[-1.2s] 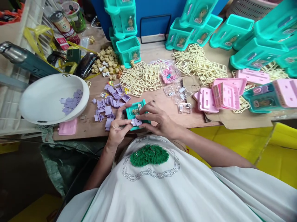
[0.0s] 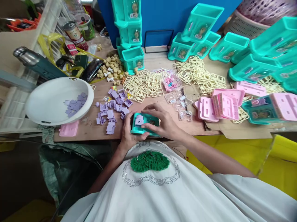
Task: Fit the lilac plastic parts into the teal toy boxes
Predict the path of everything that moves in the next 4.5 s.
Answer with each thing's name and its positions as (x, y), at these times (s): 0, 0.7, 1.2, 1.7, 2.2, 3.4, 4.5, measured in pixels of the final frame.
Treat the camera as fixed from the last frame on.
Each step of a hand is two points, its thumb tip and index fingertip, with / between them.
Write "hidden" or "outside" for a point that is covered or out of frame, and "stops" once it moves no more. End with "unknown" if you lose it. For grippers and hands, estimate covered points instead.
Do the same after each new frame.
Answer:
teal toy box: (145, 123) (147, 122) (144, 125) (142, 127) (144, 120) (150, 119) (149, 119)
left hand: (147, 132)/(136, 112) (150, 137)/(138, 113) unknown
right hand: (141, 126)/(140, 113) (151, 139)/(143, 136) (133, 131)/(133, 135) (131, 128)/(128, 130) (145, 132)/(142, 131) (149, 133)/(149, 132) (145, 132)/(144, 133)

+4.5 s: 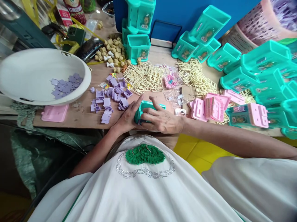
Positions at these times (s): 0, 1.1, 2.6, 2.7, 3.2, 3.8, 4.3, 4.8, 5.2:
teal toy box: (148, 112) (147, 107) (156, 111) (154, 110) (151, 111) (151, 113) (156, 113) (159, 111) (158, 110)
lilac plastic part: hidden (156, 118) (153, 115) (151, 113) (147, 111) (146, 112) (151, 111) (155, 115) (155, 114)
left hand: (147, 124)/(144, 95) (150, 120)/(149, 118) (149, 116)/(146, 114) (147, 113)/(144, 113) (146, 108)/(140, 114) (145, 107)/(141, 112) (146, 109)/(141, 107) (150, 115)/(152, 113) (151, 112)/(153, 113)
right hand: (144, 125)/(141, 125) (157, 121)/(155, 116) (157, 122)/(158, 109) (155, 119)/(153, 109) (150, 106)/(150, 92) (148, 112)/(146, 98) (157, 112)/(155, 108) (158, 119)/(156, 112) (158, 119)/(155, 111)

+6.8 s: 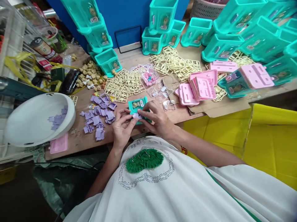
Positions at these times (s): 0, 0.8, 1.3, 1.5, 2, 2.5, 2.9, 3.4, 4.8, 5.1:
teal toy box: (139, 110) (137, 113) (137, 113) (137, 113) (136, 113) (135, 114) (136, 113) (136, 113) (133, 116) (129, 116)
lilac plastic part: (136, 116) (148, 103) (145, 109) (145, 107) (142, 112) (134, 119) (133, 118) (132, 118) (126, 117) (124, 116)
left hand: (137, 118)/(136, 116) (135, 120)/(136, 116) (138, 117)/(137, 118) (138, 118)/(137, 118) (136, 123)/(135, 117) (139, 125)/(127, 114) (139, 126)/(132, 116) (139, 125)/(133, 115) (127, 112)/(132, 109) unknown
right hand: (140, 119)/(135, 113) (149, 106)/(148, 101) (145, 113)/(146, 107) (145, 113)/(144, 107) (142, 117)/(141, 110) (137, 122)/(130, 117) (138, 123)/(129, 118) (137, 122)/(128, 119) (130, 125)/(124, 119) (127, 116)/(124, 113)

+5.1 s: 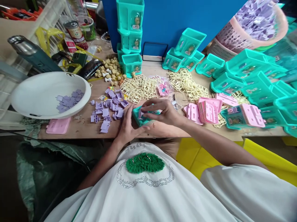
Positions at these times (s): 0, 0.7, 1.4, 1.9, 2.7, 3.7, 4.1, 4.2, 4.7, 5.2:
teal toy box: (145, 115) (144, 115) (144, 117) (146, 116) (144, 114) (140, 114) (141, 114) (142, 115) (145, 114) (146, 121)
lilac plastic part: (141, 115) (138, 110) (138, 112) (141, 112) (138, 112) (137, 111) (136, 111) (136, 112) (140, 112) (142, 126)
right hand: (145, 115)/(140, 111) (140, 112)/(136, 111) (136, 112)/(137, 115) (144, 115)/(138, 108) (141, 115)/(135, 111) (139, 115)/(133, 112) (138, 113)/(133, 115) (137, 114)/(131, 115) (145, 114)/(148, 100) (148, 129)/(157, 105)

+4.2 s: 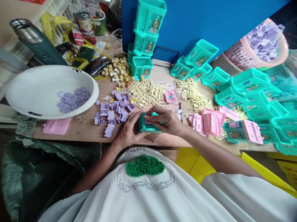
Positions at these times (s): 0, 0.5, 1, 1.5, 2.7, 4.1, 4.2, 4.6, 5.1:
teal toy box: (150, 122) (152, 120) (155, 129) (153, 123) (146, 119) (139, 122) (141, 123) (147, 121) (147, 121)
lilac plastic part: (147, 119) (147, 117) (151, 134) (158, 133) (154, 128) (152, 133) (152, 133) (144, 128) (144, 128)
left hand: (149, 131)/(144, 110) (148, 131)/(140, 110) (153, 137)/(145, 121) (157, 135)/(158, 131) (147, 126)/(149, 128) (148, 132)/(151, 137) (148, 132)/(150, 135) (141, 129)/(142, 127) (145, 128)/(141, 127)
right hand: (148, 122)/(141, 121) (153, 120)/(156, 106) (157, 138)/(168, 113) (156, 137)/(158, 129) (153, 132)/(153, 124) (153, 137)/(152, 128) (153, 137)/(152, 128) (147, 132)/(144, 128) (145, 133)/(143, 127)

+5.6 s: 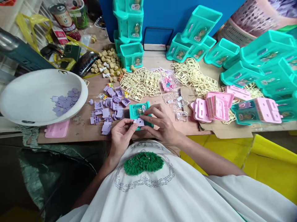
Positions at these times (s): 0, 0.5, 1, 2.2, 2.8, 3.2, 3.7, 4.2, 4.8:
teal toy box: (141, 115) (144, 120) (143, 120) (141, 127) stops
lilac plastic part: (139, 123) (138, 118) (138, 117) (139, 118) (139, 118) (139, 119) (138, 118) (140, 115) (135, 120)
left hand: (138, 123)/(136, 123) (138, 118)/(132, 111) unknown
right hand: (142, 129)/(136, 119) (143, 127)/(140, 106) (141, 119)/(132, 116) (141, 122)/(138, 113) (139, 122)/(137, 115) (140, 122)/(136, 114) (141, 122)/(135, 116) (144, 118)/(137, 111) (142, 121)/(129, 117)

